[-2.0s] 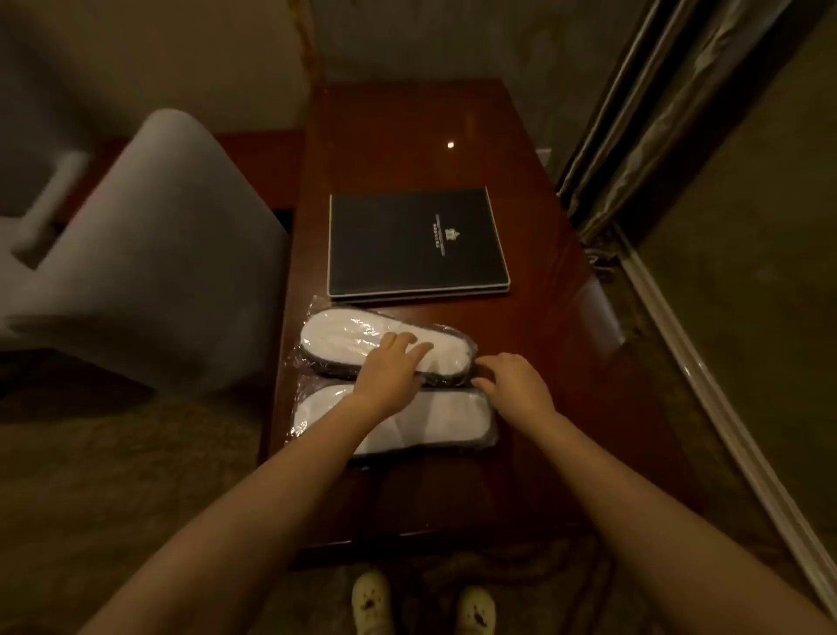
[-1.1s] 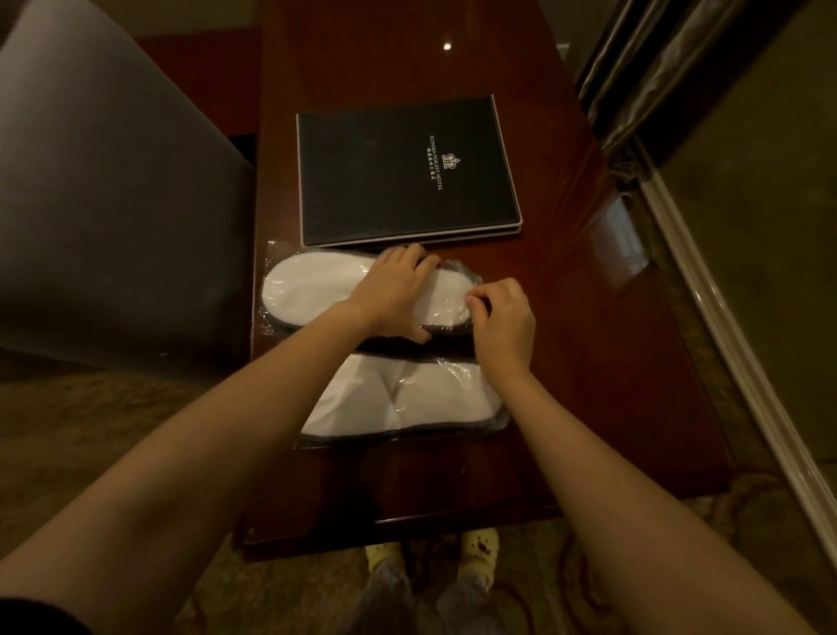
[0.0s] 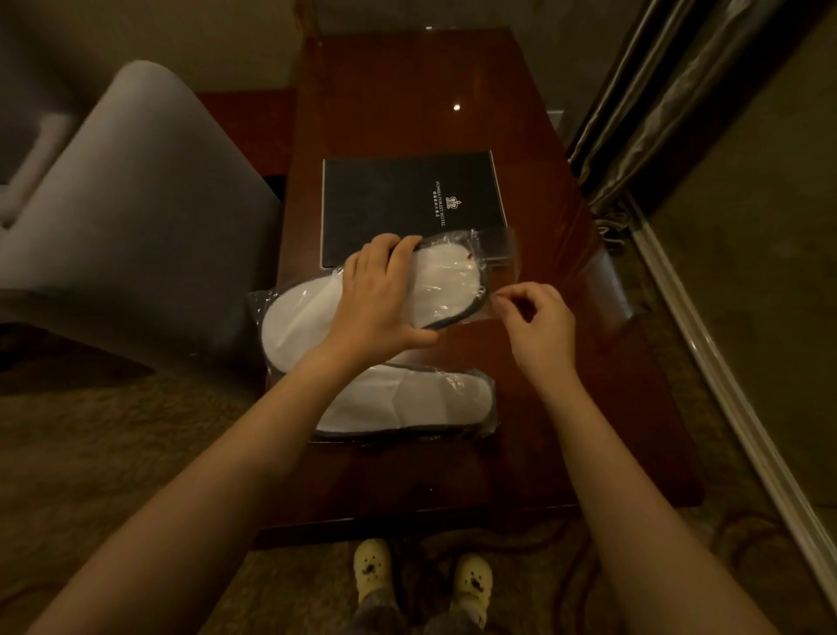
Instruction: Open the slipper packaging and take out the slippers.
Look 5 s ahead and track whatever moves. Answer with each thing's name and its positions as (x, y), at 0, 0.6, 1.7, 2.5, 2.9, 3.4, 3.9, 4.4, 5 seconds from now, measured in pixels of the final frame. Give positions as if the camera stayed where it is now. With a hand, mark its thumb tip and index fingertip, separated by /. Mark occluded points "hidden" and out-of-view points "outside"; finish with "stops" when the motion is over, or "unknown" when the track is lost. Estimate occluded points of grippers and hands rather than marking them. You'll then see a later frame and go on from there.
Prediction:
white slipper with gray trim: (373, 299) (398, 299) (467, 252) (460, 293) (487, 304) (479, 231) (455, 263) (460, 266) (472, 261)
stacked pair of white slippers: (392, 401) (392, 401) (392, 401) (392, 401) (392, 401) (392, 401) (392, 401) (389, 398) (394, 369)
clear plastic wrapper: (378, 296) (393, 301) (445, 230) (451, 265) (365, 236) (403, 257) (406, 264) (409, 253) (409, 253)
clear plastic wrapper: (390, 401) (390, 401) (390, 401) (390, 401) (390, 401) (390, 401) (390, 401) (385, 398) (390, 370)
left hand: (442, 332)/(414, 241) (433, 346)/(420, 244) (407, 271)/(380, 250) (406, 236)/(411, 237) (311, 212)/(308, 216) (375, 254)/(384, 255) (401, 281)/(397, 288) (453, 441)/(469, 355) (463, 400)/(470, 317)
right hand: (502, 297)/(495, 292) (489, 262)/(485, 257) (536, 266)/(536, 257) (506, 329)/(514, 297) (549, 329)/(553, 311) (527, 270)/(532, 251) (497, 284)/(503, 276) (517, 301)/(521, 285) (513, 352)/(508, 348)

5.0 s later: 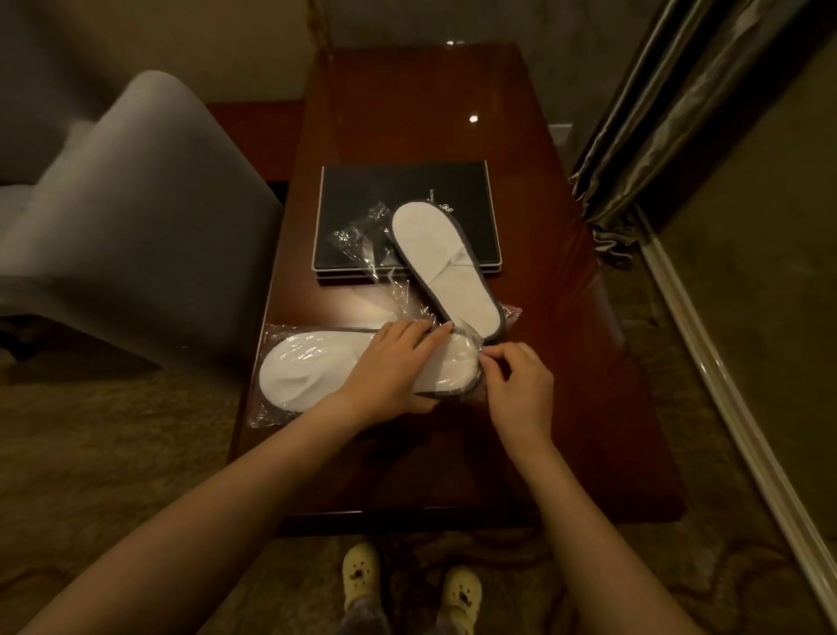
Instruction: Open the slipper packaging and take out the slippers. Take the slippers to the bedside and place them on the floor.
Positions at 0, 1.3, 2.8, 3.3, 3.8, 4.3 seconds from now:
white slipper with gray trim: (447, 270) (447, 270) (447, 270) (447, 270) (449, 268) (441, 252)
stacked pair of white slippers: (369, 368) (357, 360) (558, 350) (541, 303) (511, 292) (510, 256)
clear plastic wrapper: (366, 369) (351, 363) (366, 338) (375, 345) (394, 356) (394, 356)
left hand: (436, 401)/(446, 320) (426, 387)/(427, 289) (434, 394)/(430, 334) (441, 319)/(430, 334) (440, 285)/(427, 288) (417, 266)/(414, 260)
right hand: (485, 356)/(481, 352) (454, 323)/(451, 318) (580, 347)/(585, 343) (561, 310)/(568, 315) (529, 301)/(538, 304) (528, 273)/(534, 272)

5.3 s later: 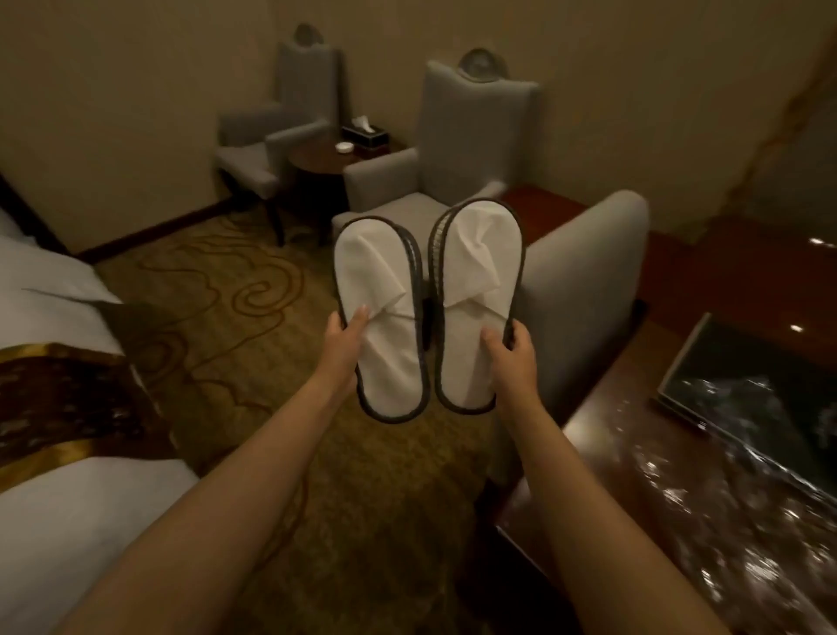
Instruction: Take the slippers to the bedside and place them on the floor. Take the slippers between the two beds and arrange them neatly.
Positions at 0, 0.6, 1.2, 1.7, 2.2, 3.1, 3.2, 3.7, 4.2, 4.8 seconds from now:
white slipper with gray trim: (382, 318) (219, 296) (179, 253) (156, 227) (135, 215) (97, 245) (108, 252) (168, 331) (197, 371) (196, 366)
stacked pair of white slippers: (476, 305) (292, 283) (228, 238) (194, 216) (161, 203) (96, 233) (102, 240) (152, 321) (185, 360) (189, 355)
left hand: (367, 307)/(355, 305) (207, 295)/(199, 303) (167, 260)/(161, 275) (149, 241)/(148, 253) (127, 232)/(127, 243) (101, 267)/(99, 282) (112, 273)/(111, 287) (171, 348)/(174, 360) (199, 386)/(200, 398) (195, 381)/(194, 392)
right hand: (486, 325)/(497, 314) (301, 289)/(314, 284) (239, 240)/(244, 241) (205, 218)/(211, 220) (172, 205)/(177, 209) (109, 238)/(108, 246) (114, 246)/(113, 254) (161, 325)/(157, 331) (191, 363)/(187, 367) (184, 360)/(174, 362)

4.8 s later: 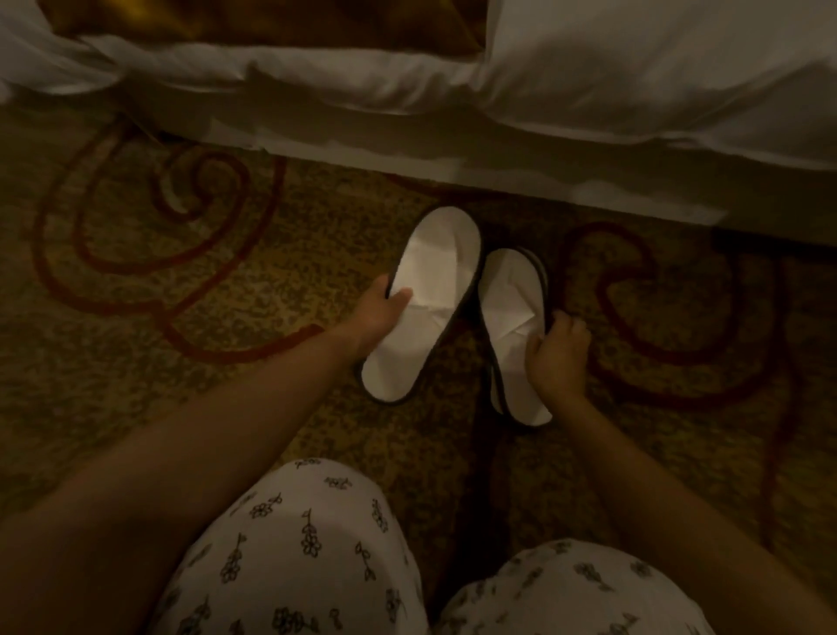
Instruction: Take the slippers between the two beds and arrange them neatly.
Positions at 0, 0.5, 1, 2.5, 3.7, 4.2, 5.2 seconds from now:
white slipper with gray trim: (421, 302) (422, 292) hidden hidden outside outside outside
stacked pair of white slippers: (515, 335) (548, 300) (548, 300) hidden hidden hidden hidden
left hand: (408, 285)/(399, 276) (422, 288)/(431, 251) unknown
right hand: (539, 332)/(559, 313) (471, 275)/(462, 253) unknown

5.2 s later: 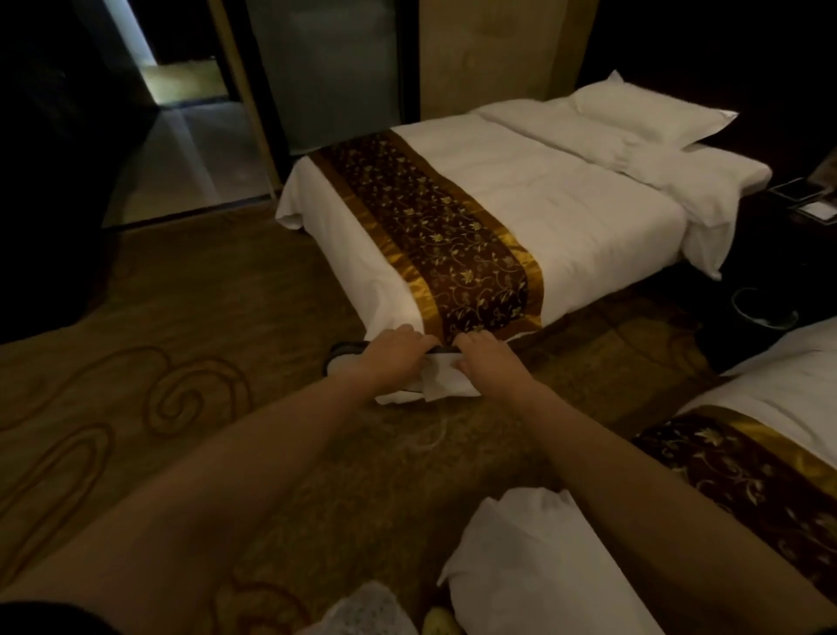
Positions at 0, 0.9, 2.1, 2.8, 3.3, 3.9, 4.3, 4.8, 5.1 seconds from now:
white slipper with gray trim: (429, 373) (561, 274) (581, 363) (591, 381) stops
white slipper with gray trim: hidden hidden hidden (564, 371) (569, 365) (563, 368) (564, 382) stops
left hand: (426, 355)/(435, 343) (563, 269)/(566, 269) (573, 347)/(577, 356) (546, 370)/(550, 376) (550, 367)/(556, 373) (557, 372)/(557, 380) (550, 377)/(560, 369) (549, 385)/(557, 379) (568, 373)/(577, 360)
right hand: (455, 357)/(456, 348) (579, 277)/(583, 275) (571, 361)/(593, 359) (579, 382)/(601, 373) (563, 372)/(579, 365) (560, 388)/(560, 386) (560, 393)/(575, 390) (549, 403)/(570, 395) (571, 399)/(585, 401)

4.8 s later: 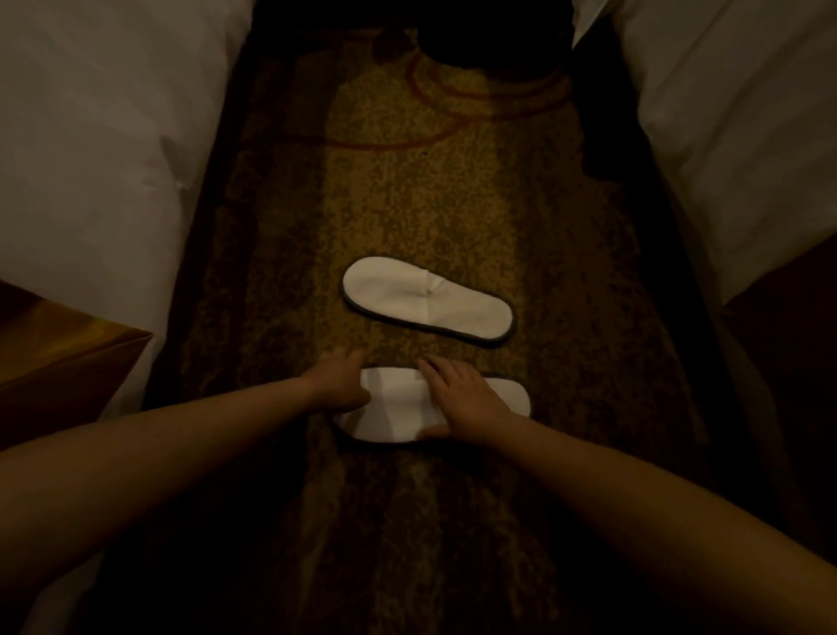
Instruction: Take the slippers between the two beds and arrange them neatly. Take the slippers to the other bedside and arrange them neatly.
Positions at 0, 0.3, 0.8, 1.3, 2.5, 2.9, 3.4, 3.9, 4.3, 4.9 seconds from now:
left hand: (368, 389)/(362, 350) (366, 315)/(348, 268) (382, 315)/(364, 278) (387, 345)/(364, 309) unknown
right hand: (415, 428)/(421, 356) (436, 363)/(452, 332) (449, 349)/(462, 325) (444, 362)/(476, 338) unknown

